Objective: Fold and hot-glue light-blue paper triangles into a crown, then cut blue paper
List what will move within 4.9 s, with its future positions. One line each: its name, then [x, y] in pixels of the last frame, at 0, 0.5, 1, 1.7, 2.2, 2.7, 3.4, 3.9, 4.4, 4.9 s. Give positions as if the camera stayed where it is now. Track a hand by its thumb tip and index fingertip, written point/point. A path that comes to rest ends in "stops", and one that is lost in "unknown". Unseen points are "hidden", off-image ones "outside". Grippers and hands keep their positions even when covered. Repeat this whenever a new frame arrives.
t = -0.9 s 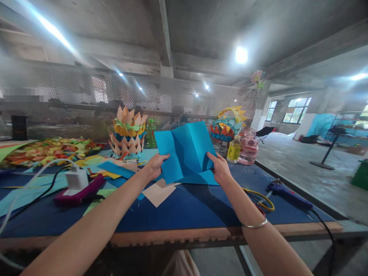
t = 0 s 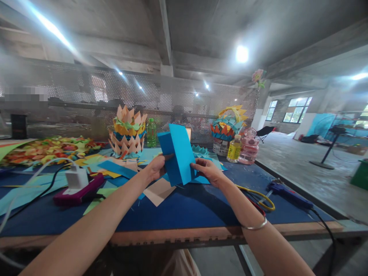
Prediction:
folded blue paper sheet: [178, 156] [180, 162] [172, 152] [175, 153] [177, 158] [188, 158] [186, 164] [182, 175] [187, 190] [197, 204]
left hand: [177, 155]/[180, 153] [179, 157]/[184, 159] [171, 151]/[175, 149] [172, 151]/[179, 150] [156, 136]/[160, 139] [172, 157]/[167, 155] [169, 147]/[169, 150] [182, 164]/[182, 164] [191, 174]/[194, 168] [192, 188]/[200, 187]
right hand: [191, 164]/[191, 165] [190, 163]/[190, 170] [188, 167]/[186, 169] [187, 170]/[187, 171] [198, 168]/[199, 170] [205, 155]/[207, 160] [208, 161]/[210, 164] [200, 164]/[204, 169] [199, 170]/[197, 171] [195, 169]/[192, 164]

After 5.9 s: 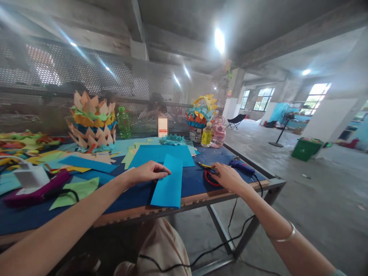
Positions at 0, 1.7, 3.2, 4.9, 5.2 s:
folded blue paper sheet: [169, 182] [168, 191] [173, 186] stops
scissors with red and yellow handles: [210, 172] [213, 239] [195, 261] [193, 244] [194, 242]
left hand: [170, 177]/[172, 176] [167, 193]/[168, 174] [173, 209]/[179, 192] [161, 209]/[179, 191] [162, 208]/[179, 191]
right hand: [212, 175]/[211, 169] [204, 244]/[192, 228] [194, 249]/[167, 247] [193, 230]/[171, 257] [194, 225]/[169, 249]

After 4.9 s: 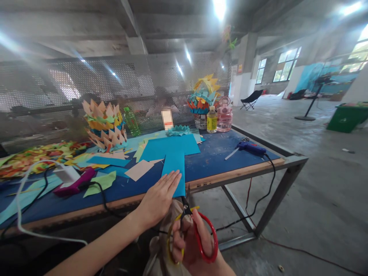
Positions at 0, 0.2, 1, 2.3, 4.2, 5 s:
folded blue paper sheet: [174, 172] [174, 173] [174, 174] [172, 177] [162, 192] [162, 190]
scissors with red and yellow handles: [189, 220] [189, 218] [188, 216] [183, 213] [178, 214] [179, 202]
left hand: [168, 193]/[182, 176] [168, 193]/[182, 176] [164, 194]/[183, 177] [159, 201]/[180, 184] [178, 175]/[184, 163] unknown
right hand: [195, 210]/[175, 231] [196, 205]/[173, 225] [196, 202]/[174, 224] [195, 198]/[171, 217] [188, 200]/[172, 223] [191, 189]/[177, 205]

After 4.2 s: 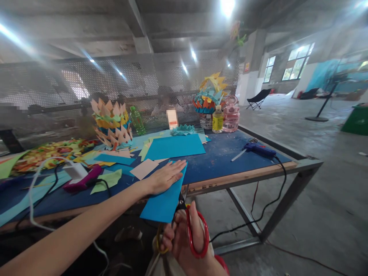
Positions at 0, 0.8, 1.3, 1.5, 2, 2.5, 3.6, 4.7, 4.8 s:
folded blue paper sheet: [167, 192] [166, 190] [166, 189] [166, 189] [159, 203] [158, 206] [156, 206] hidden hidden
scissors with red and yellow handles: [183, 216] [184, 204] [184, 201] [184, 201] [179, 219] hidden [181, 203] [184, 203] [186, 206]
right hand: [193, 202]/[177, 225] [196, 190]/[182, 206] [193, 188]/[180, 205] [192, 188]/[179, 204] [188, 201]/[171, 217] unknown

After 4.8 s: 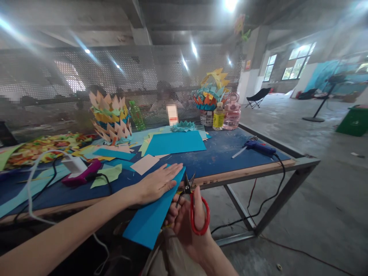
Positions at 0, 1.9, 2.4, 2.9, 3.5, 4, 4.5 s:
scissors with red and yellow handles: [187, 200] [184, 206] [185, 192] [188, 196] [187, 204] [186, 210] [186, 197]
right hand: [197, 186]/[177, 198] [195, 189]/[173, 207] [196, 177]/[177, 191] [199, 183]/[178, 193] [197, 186]/[176, 203] [197, 191]/[175, 209] [196, 182]/[183, 197]

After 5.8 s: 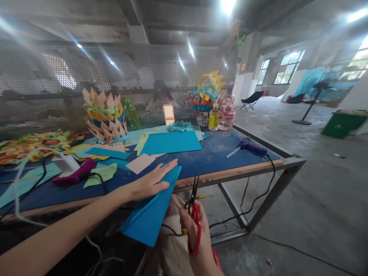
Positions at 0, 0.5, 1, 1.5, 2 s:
folded blue paper sheet: [155, 203] [155, 205] [167, 194] [161, 157] [177, 162]
scissors with red and yellow handles: [192, 212] [176, 220] [190, 210] [202, 207] [211, 208]
left hand: [171, 182]/[180, 162] [176, 184]/[179, 163] [146, 236]/[170, 195] [138, 157]/[134, 166] [162, 160]/[163, 156]
right hand: [181, 209]/[190, 209] [162, 220]/[178, 213] [177, 208]/[190, 201] [194, 200]/[197, 205] [204, 202]/[206, 208]

